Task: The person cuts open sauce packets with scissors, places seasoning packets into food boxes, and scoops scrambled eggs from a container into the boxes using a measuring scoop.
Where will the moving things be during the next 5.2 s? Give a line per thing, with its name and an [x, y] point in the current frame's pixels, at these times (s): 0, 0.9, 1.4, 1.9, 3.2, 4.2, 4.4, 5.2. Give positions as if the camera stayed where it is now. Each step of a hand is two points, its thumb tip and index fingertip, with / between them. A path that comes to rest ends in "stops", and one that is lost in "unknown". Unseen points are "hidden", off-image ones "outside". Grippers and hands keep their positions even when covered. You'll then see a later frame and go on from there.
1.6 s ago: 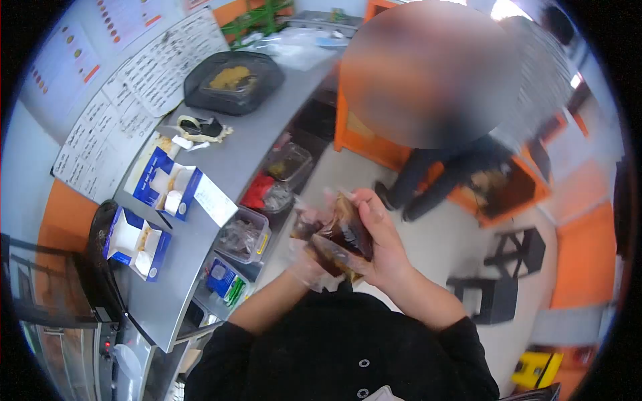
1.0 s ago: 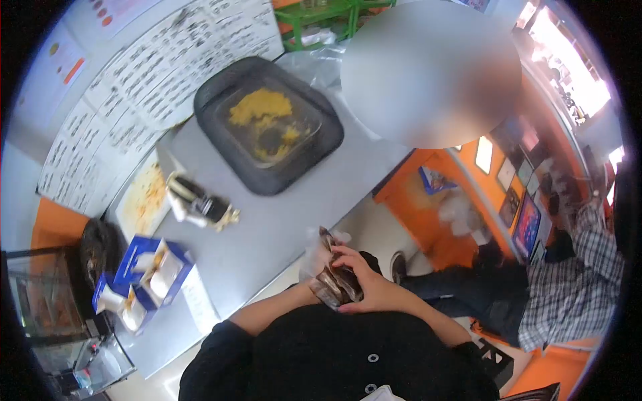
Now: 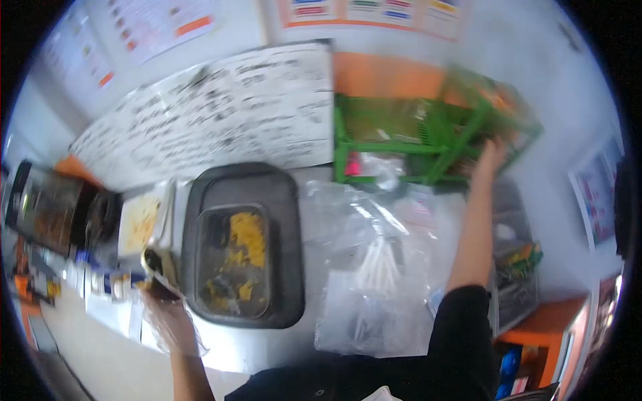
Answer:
brown sauce packet: [160, 291] [124, 385] [132, 399] hidden [93, 270] stops
green seasoning packet: hidden hidden [397, 87] [186, 337] [126, 346] [116, 278] stops
green seasoning packet: hidden hidden hidden [189, 359] [118, 355] hidden hidden hidden
left hand: [164, 295]/[150, 285] [120, 387]/[117, 378] outside/[129, 400] [76, 291]/[77, 286] [94, 274]/[95, 270] [104, 292]/[103, 281] [104, 283]/[103, 279] [106, 308]/[104, 304]
right hand: [486, 140]/[493, 137] [371, 132]/[371, 123] [397, 103]/[409, 90] [174, 338]/[178, 333] [121, 349]/[121, 345] [106, 280]/[110, 277] [106, 277]/[112, 277] [111, 284]/[112, 277]

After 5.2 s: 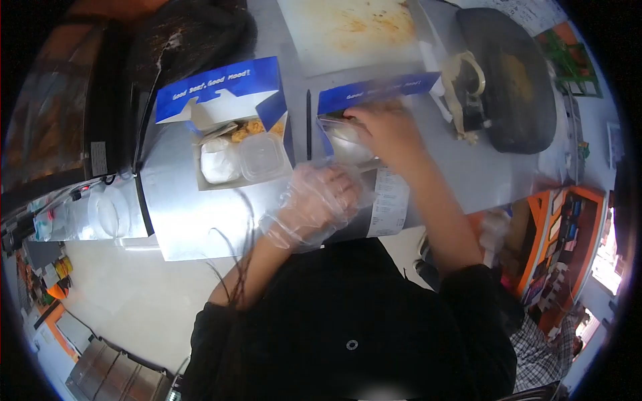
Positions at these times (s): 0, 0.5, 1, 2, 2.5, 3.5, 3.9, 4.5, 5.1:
green seasoning packet: hidden [235, 175] [206, 152] [218, 135] stops
black mesh food cover: [508, 82] [508, 82] [508, 82] [508, 82] [517, 104] [547, 35] stops
blue takeaway food box: [361, 138] [374, 132] stops
left hand: [349, 198]/[349, 189] [223, 166]/[210, 147] [211, 189]/[194, 157] [296, 235]/[321, 227] [314, 219]/[329, 194] [356, 215]/[367, 189] [516, 160]/[521, 136] [511, 95]/[500, 84] [522, 95]/[511, 87]
right hand: [361, 128]/[356, 112] [258, 167]/[252, 162] [220, 170]/[210, 167] [485, 219]/[487, 209] [526, 150]/[515, 149] unknown

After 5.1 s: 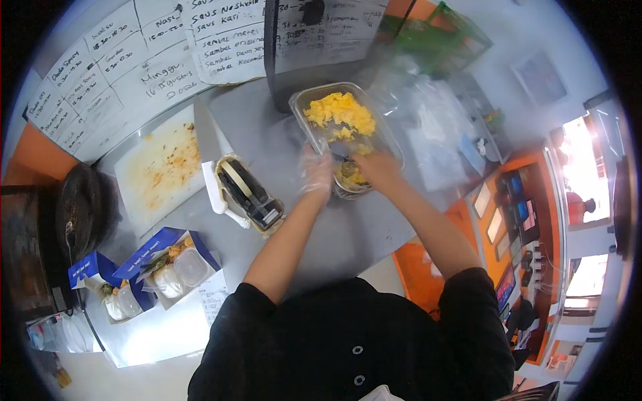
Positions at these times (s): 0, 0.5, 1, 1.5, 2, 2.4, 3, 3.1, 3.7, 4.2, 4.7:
gray measuring scoop: [341, 150] [346, 119] [318, 116] [337, 138] [360, 146] [363, 141] [366, 153] [364, 158] [370, 150] [351, 165] [345, 142]
left hand: [327, 143]/[318, 140] [332, 146]/[315, 138] [334, 151]/[318, 143] [333, 150]/[320, 137] [330, 151]/[320, 138] [330, 152]/[316, 141] [333, 152]/[321, 143] [332, 153]/[318, 144] [334, 152]/[319, 142] [332, 152]/[320, 141] [335, 163]/[321, 137]
right hand: [361, 168]/[358, 161] [352, 152]/[351, 135] [336, 139]/[333, 127] [358, 158]/[348, 144] [371, 162]/[365, 157] [378, 166]/[369, 154] [397, 170]/[380, 158] [399, 179]/[383, 168] [393, 169]/[386, 165] [369, 178]/[360, 174] [363, 162]/[360, 155]

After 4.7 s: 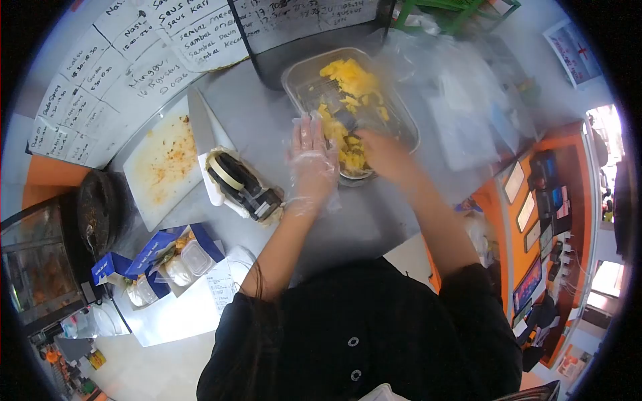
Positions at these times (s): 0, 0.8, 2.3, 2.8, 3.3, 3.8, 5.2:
gray measuring scoop: [345, 120] [345, 128] [349, 134] [367, 139] [372, 139] [378, 134] [176, 285]
left hand: [332, 146]/[312, 119] [338, 156]/[319, 123] [345, 153]/[327, 115] [368, 157]/[369, 139] [357, 142]/[361, 133] [342, 146]/[340, 116] [192, 309]/[182, 298]
right hand: [366, 143]/[363, 134] [374, 136]/[370, 135] [375, 140]/[369, 142] [387, 153]/[383, 147] [391, 151]/[386, 147] [403, 146]/[396, 141] [193, 294]/[187, 288]

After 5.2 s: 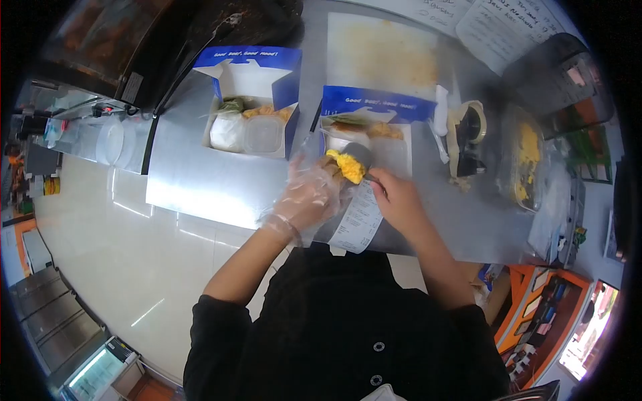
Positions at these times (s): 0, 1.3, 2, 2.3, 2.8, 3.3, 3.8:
gray measuring scoop: [353, 159] [342, 149] [341, 136] [342, 138] [340, 142] [351, 138] [440, 153]
blue takeaway food box: [369, 146] [362, 142] [360, 139] stops
left hand: [342, 199]/[339, 179] [318, 179]/[328, 167] [321, 181]/[326, 171] [322, 177]/[326, 163] [307, 169]/[313, 149] [316, 173]/[328, 152] [340, 171]/[340, 142]
right hand: [375, 185]/[372, 173] [365, 178]/[357, 167] [359, 164]/[358, 156] [359, 166]/[359, 159] [358, 171]/[356, 161] [368, 168]/[367, 158] [451, 187]/[450, 176]

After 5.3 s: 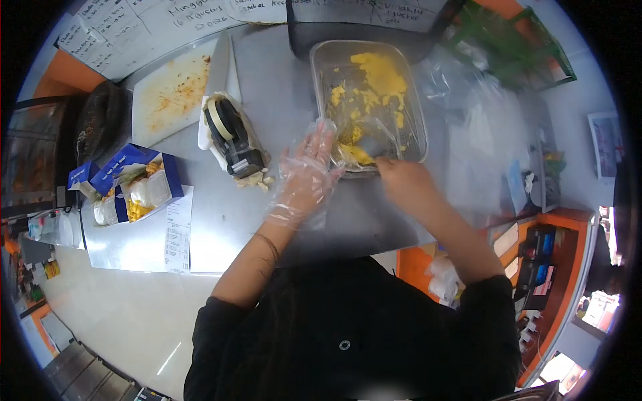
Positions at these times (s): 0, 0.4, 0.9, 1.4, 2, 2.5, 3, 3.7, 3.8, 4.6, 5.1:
black mesh food cover: [361, 18] [361, 18] [361, 18] [361, 18] [361, 18] [361, 18] [361, 18] [361, 18] [361, 18] [361, 18] [382, 8]
gray measuring scoop: [373, 142] [351, 96] [382, 113] [348, 149] [345, 142] [367, 145] [377, 145] [401, 138] [398, 139] [373, 141] [378, 141]
left hand: [339, 170]/[329, 130] [340, 169]/[330, 131] [341, 169]/[333, 129] [339, 170]/[335, 135] [340, 164]/[339, 128] [353, 156]/[361, 135] [355, 115]/[355, 109] [355, 146]/[354, 140] [368, 132]/[367, 124] [377, 150]/[382, 134] outside
right hand: [388, 171]/[384, 165] [372, 128]/[369, 111] [395, 146]/[388, 135] [366, 166]/[368, 169] [370, 163]/[364, 163] [390, 165]/[378, 161] [407, 171]/[393, 164] [427, 168]/[413, 160] [422, 168]/[407, 160] [396, 164]/[382, 156] [402, 169]/[389, 162]

